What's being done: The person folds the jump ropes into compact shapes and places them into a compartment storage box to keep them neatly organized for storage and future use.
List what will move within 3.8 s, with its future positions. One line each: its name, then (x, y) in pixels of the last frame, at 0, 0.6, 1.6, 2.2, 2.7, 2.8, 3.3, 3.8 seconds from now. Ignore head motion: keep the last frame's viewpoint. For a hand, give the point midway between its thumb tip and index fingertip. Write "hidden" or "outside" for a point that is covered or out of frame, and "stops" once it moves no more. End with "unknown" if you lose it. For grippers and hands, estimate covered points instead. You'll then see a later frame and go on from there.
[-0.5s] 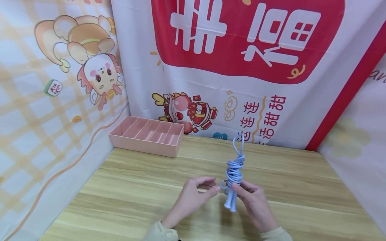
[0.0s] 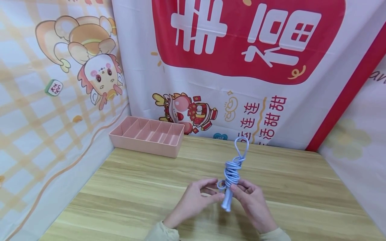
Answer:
bundled light blue jump rope: (232, 176) (230, 176) (227, 174) (221, 170) (214, 165) (212, 164) (204, 158) (188, 150)
left hand: (219, 188) (221, 196) (222, 195) (218, 190) (213, 184) (211, 182) (204, 175) (187, 167)
right hand: (227, 183) (225, 183) (224, 181) (225, 181) (228, 179) (228, 179) (230, 179) (241, 177)

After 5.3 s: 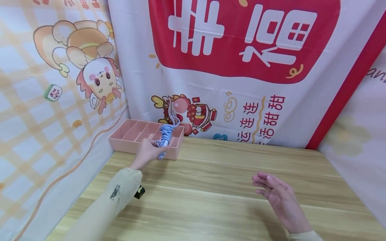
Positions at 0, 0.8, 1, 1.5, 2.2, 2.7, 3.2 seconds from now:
bundled light blue jump rope: (166, 135) (170, 135) (173, 138) stops
left hand: (163, 148) (161, 140) (163, 138) (169, 141) (164, 144) stops

